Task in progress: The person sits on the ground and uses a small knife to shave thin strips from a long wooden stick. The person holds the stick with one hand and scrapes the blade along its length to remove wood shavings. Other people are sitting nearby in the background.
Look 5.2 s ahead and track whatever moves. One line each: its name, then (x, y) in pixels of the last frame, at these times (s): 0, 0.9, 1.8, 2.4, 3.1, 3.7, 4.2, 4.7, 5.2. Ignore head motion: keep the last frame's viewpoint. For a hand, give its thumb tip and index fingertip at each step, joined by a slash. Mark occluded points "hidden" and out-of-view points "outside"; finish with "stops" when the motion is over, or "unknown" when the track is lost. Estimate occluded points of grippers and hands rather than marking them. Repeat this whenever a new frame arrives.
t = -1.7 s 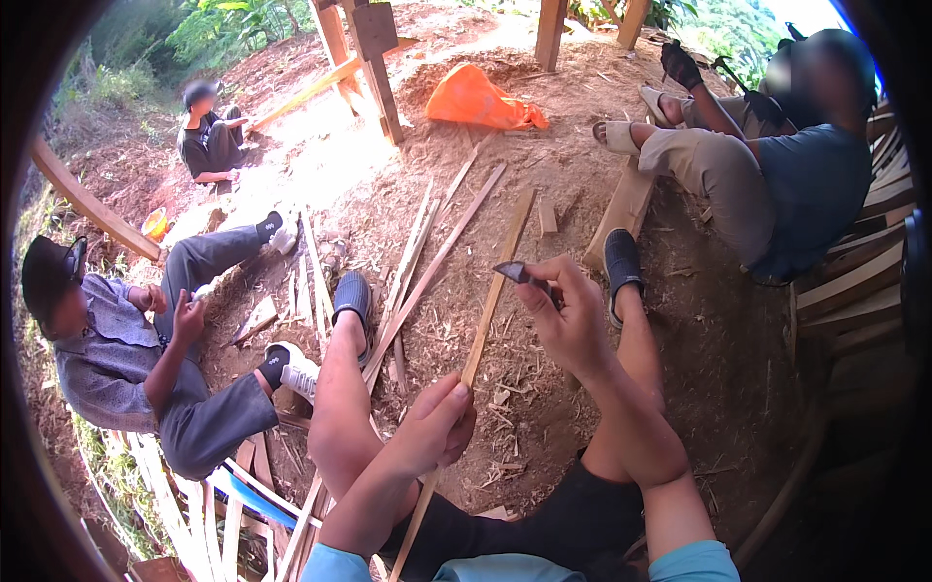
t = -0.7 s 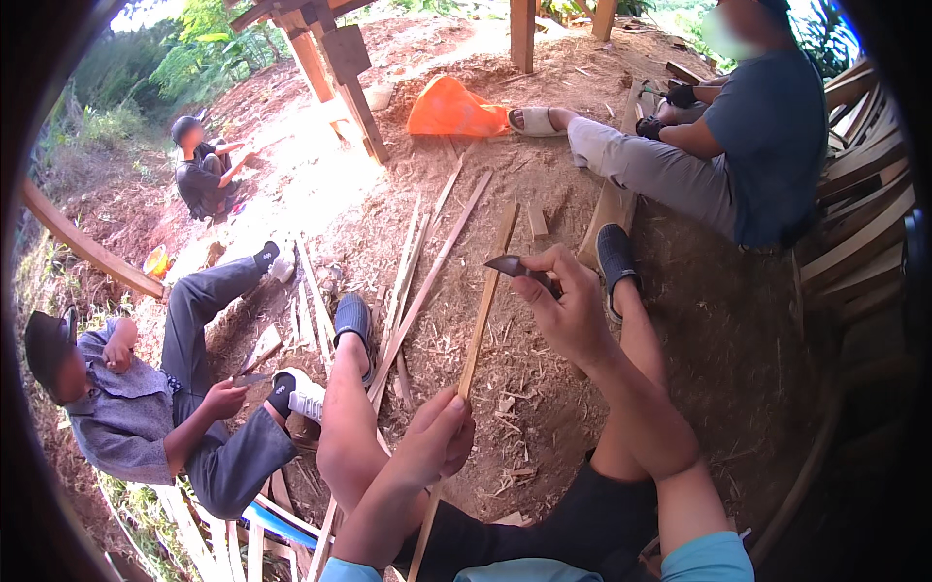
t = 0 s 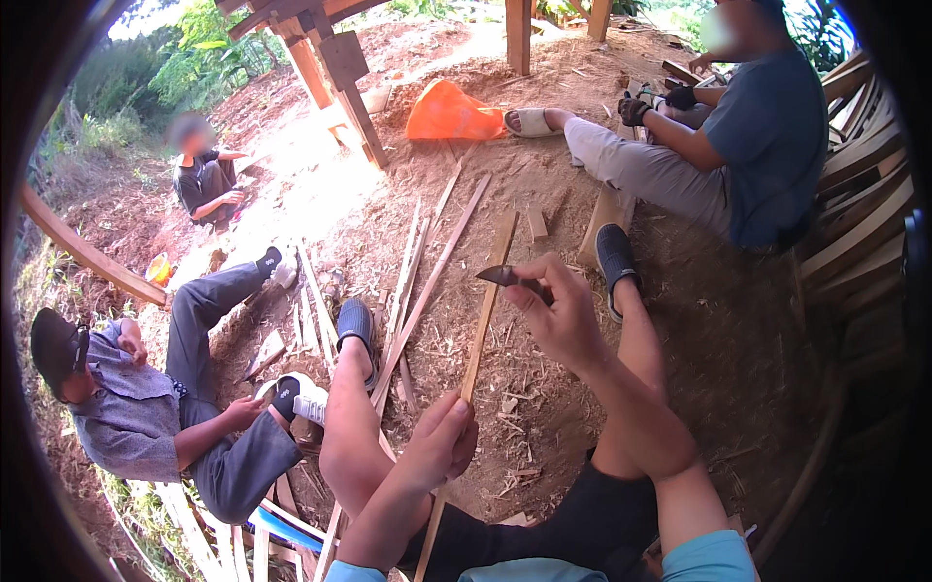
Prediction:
small curved knife: (524, 284) (520, 299) (533, 294) (507, 344) (505, 329) (505, 314) (503, 323) (506, 336) (510, 337)
right hand: (500, 310)/(511, 299) (515, 288)/(527, 279) (511, 313)/(525, 301) (495, 342)/(507, 325) (491, 334)/(500, 318) (486, 339)/(498, 322) (491, 325)/(506, 309) (499, 327)/(513, 313) (500, 333)/(513, 319)

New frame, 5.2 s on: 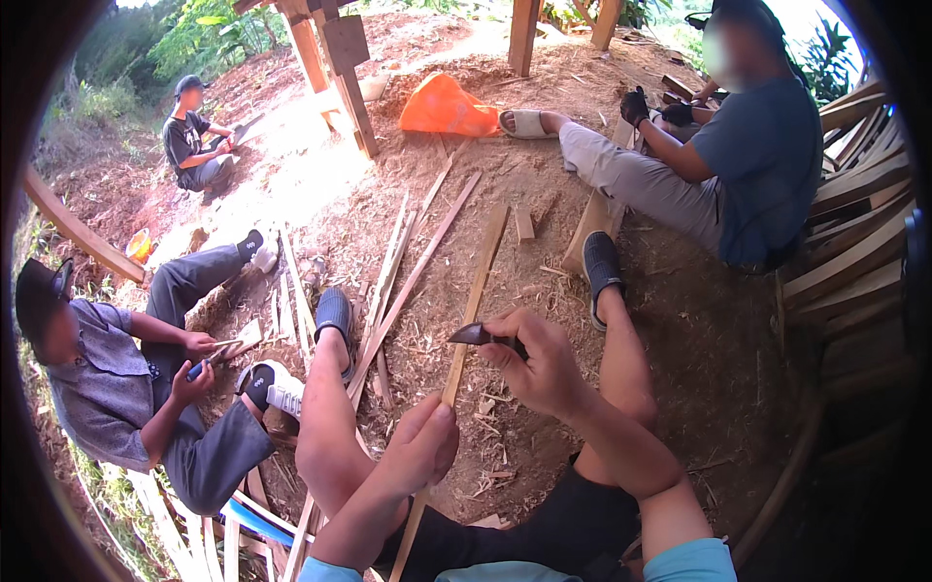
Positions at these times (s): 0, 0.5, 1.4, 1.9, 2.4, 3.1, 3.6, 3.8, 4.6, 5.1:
long flat wooden strip: (450, 393) (448, 394) (449, 388) (450, 390) (452, 392) (455, 393) (454, 391) (452, 391) (458, 389) (473, 393)
small curved knife: (498, 339) (489, 345) (490, 329) (490, 328) (502, 310) (519, 287) (522, 270) (519, 275) (525, 330) (551, 341)
left hand: (447, 403)/(449, 429) (446, 403)/(448, 427) (445, 400)/(447, 426) (446, 400)/(449, 427) (449, 399)/(449, 427) (451, 402)/(452, 427) (449, 402)/(452, 430) (450, 401)/(451, 429) (449, 397)/(453, 424) (465, 409)/(463, 436)
right hand: (489, 335)/(502, 321) (477, 345)/(490, 329) (477, 332)/(494, 316) (487, 311)/(503, 302) (485, 315)/(502, 304) (497, 297)/(512, 288) (489, 298)/(505, 291) (510, 268)/(525, 269) (517, 281)/(508, 288) (525, 286)/(516, 299)

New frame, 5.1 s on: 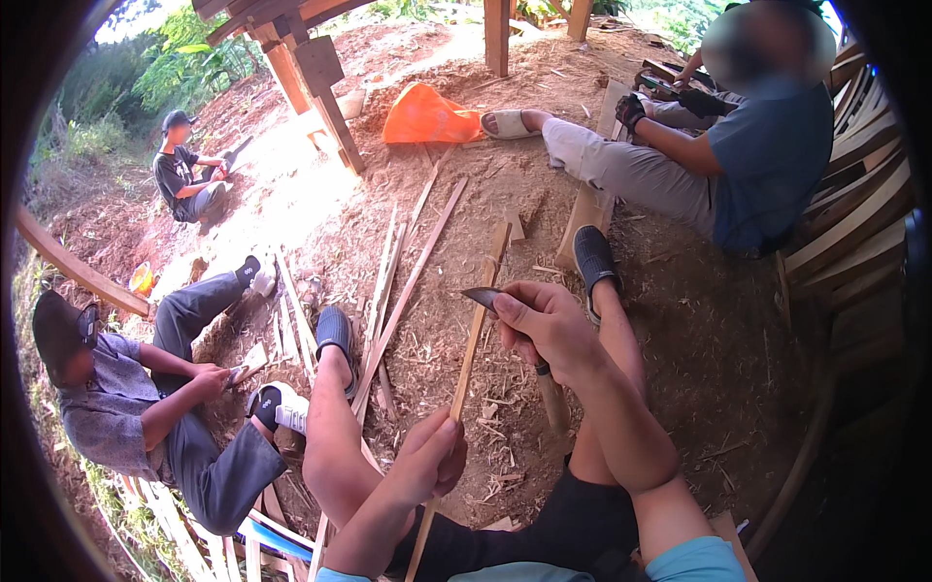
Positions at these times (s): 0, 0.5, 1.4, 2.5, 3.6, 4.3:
long flat wooden strip: (459, 403) (458, 400) (470, 388) (421, 371) (374, 362) (477, 381)
small curved knife: (530, 346) (535, 340) (559, 321) (499, 380) (469, 388) (547, 306)
left hand: (452, 418)/(452, 445) (449, 418)/(452, 445) (467, 419)/(467, 438) (444, 369)/(430, 368) (390, 352)/(389, 351) (473, 329)/(488, 333)
right hand: (499, 295)/(492, 308) (505, 291)/(501, 308) (537, 268)/(549, 267) (457, 361)/(464, 343) (452, 410)/(449, 374) (537, 296)/(511, 296)

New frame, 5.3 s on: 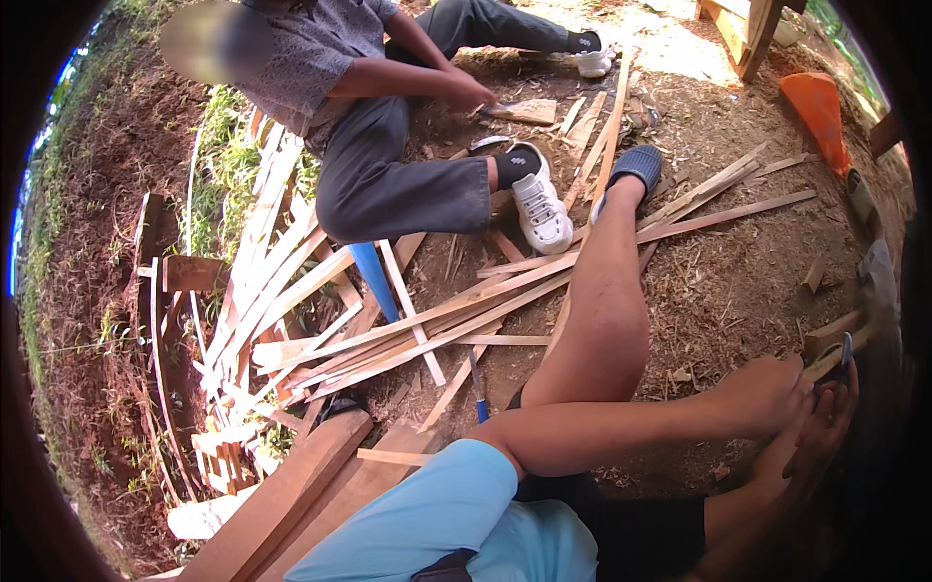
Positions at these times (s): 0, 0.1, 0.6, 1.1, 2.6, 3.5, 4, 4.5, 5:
long flat wooden strip: (757, 393) (752, 432) (770, 406) (768, 416) (769, 373) (789, 362) (777, 362) (788, 354) (782, 351)
small curved knife: (840, 371) (839, 374) (833, 389) (826, 403) (816, 370) (827, 355) (812, 351) stops
left hand: (803, 388)/(788, 389) (802, 420)/(790, 413) (813, 392)/(795, 388) (815, 398)/(799, 404) (785, 363)/(764, 390) (796, 348)/(774, 379) (791, 342)/(767, 373) (802, 338)/(779, 367) (789, 344)/(764, 375)
right hand: (830, 390)/(847, 364) (836, 387)/(853, 361) (848, 361)/(864, 339) (832, 389)/(857, 360) (807, 378)/(826, 351) (814, 380)/(834, 356) (804, 377)/(819, 352) (798, 377)/(815, 351) (805, 378)/(823, 352)

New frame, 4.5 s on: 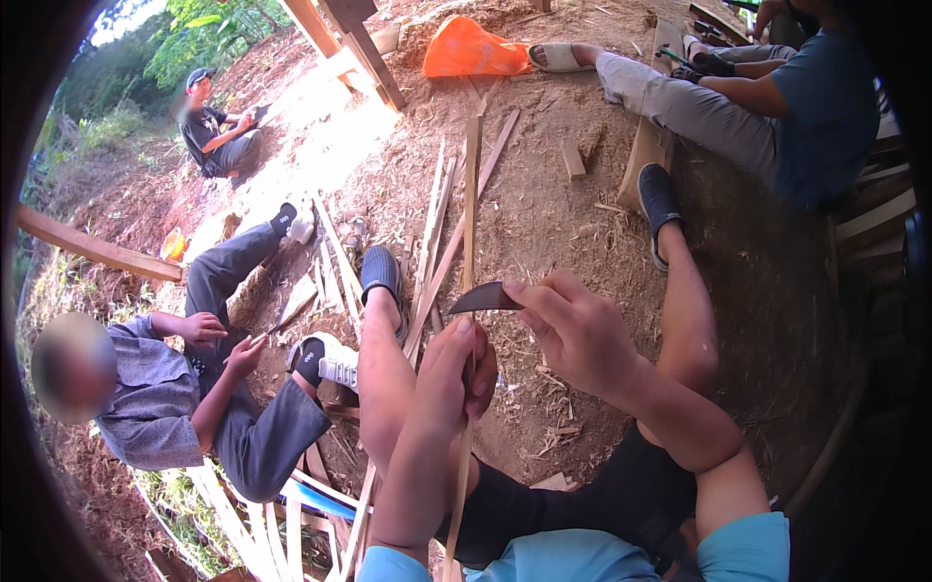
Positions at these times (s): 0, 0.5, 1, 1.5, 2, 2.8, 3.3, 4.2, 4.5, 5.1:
long flat wooden strip: (469, 335) (467, 335) (459, 336) (456, 342) (457, 341) (485, 338) (514, 348) (522, 346) (531, 347) (499, 318)
small curved knife: (498, 297) (496, 299) (476, 301) (478, 308) (476, 298) (508, 292) (539, 240) (619, 240) (622, 239) (658, 228)
left hand: (462, 313)/(480, 347) (462, 327)/(479, 364) (450, 330)/(476, 367) (450, 341)/(476, 374) (451, 344)/(478, 374) (483, 352)/(506, 382) (509, 358)/(527, 392) (526, 362)/(529, 383) (535, 360)/(536, 386) (494, 321)/(509, 355)
right hand: (525, 317)/(510, 287) (527, 312)/(510, 283) (506, 317)/(486, 290) (509, 319)/(488, 295) (515, 310)/(487, 286) (532, 301)/(513, 270) (554, 260)/(549, 224) (566, 246)/(588, 215) (574, 239)/(603, 220) (644, 200)/(645, 196)

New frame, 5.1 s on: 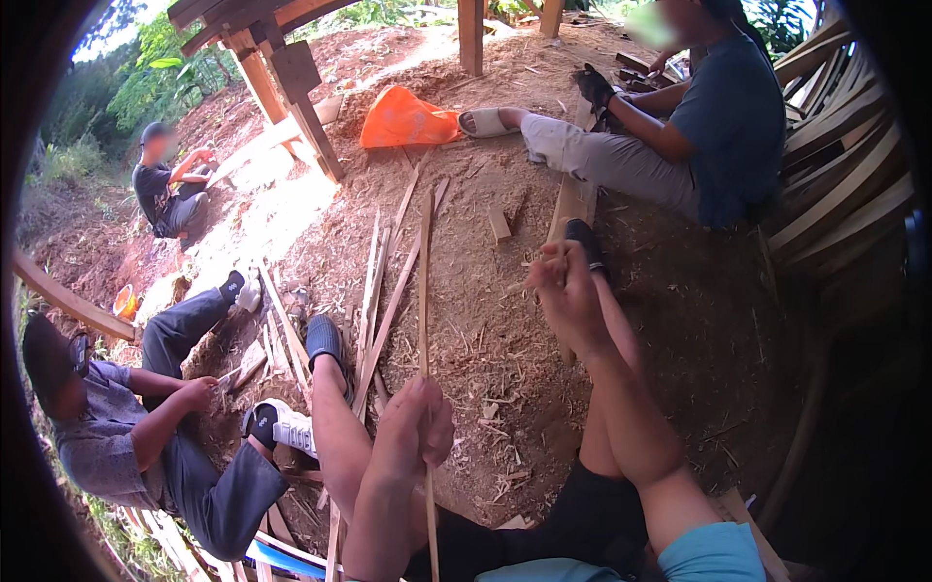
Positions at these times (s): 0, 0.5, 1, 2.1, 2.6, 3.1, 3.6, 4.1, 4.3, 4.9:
long flat wooden strip: (425, 377) (418, 378) (423, 381) (433, 384) (474, 390) (409, 388) (391, 396) (386, 394) (388, 393) (399, 387)
small curved knife: (564, 284) (448, 350) (449, 326) (453, 329) (559, 230) (446, 343) (427, 358) (419, 365) (419, 362) (431, 333)
left hand: (421, 379)/(437, 407) (414, 376)/(434, 369) (423, 382)/(439, 385) (439, 396)/(448, 401) (469, 430)/(470, 438) (411, 405)/(422, 414) (391, 406)/(402, 420) (389, 398)/(401, 408) (392, 399)/(399, 409) (397, 390)/(403, 399)
right hand: (547, 262)/(551, 257) (468, 361)/(445, 342) (469, 338)/(449, 315) (464, 334)/(450, 308) (548, 241)/(552, 216) (458, 349)/(451, 318) (455, 367)/(424, 350) (444, 379)/(420, 358) (445, 372)/(423, 354) (441, 351)/(432, 328)

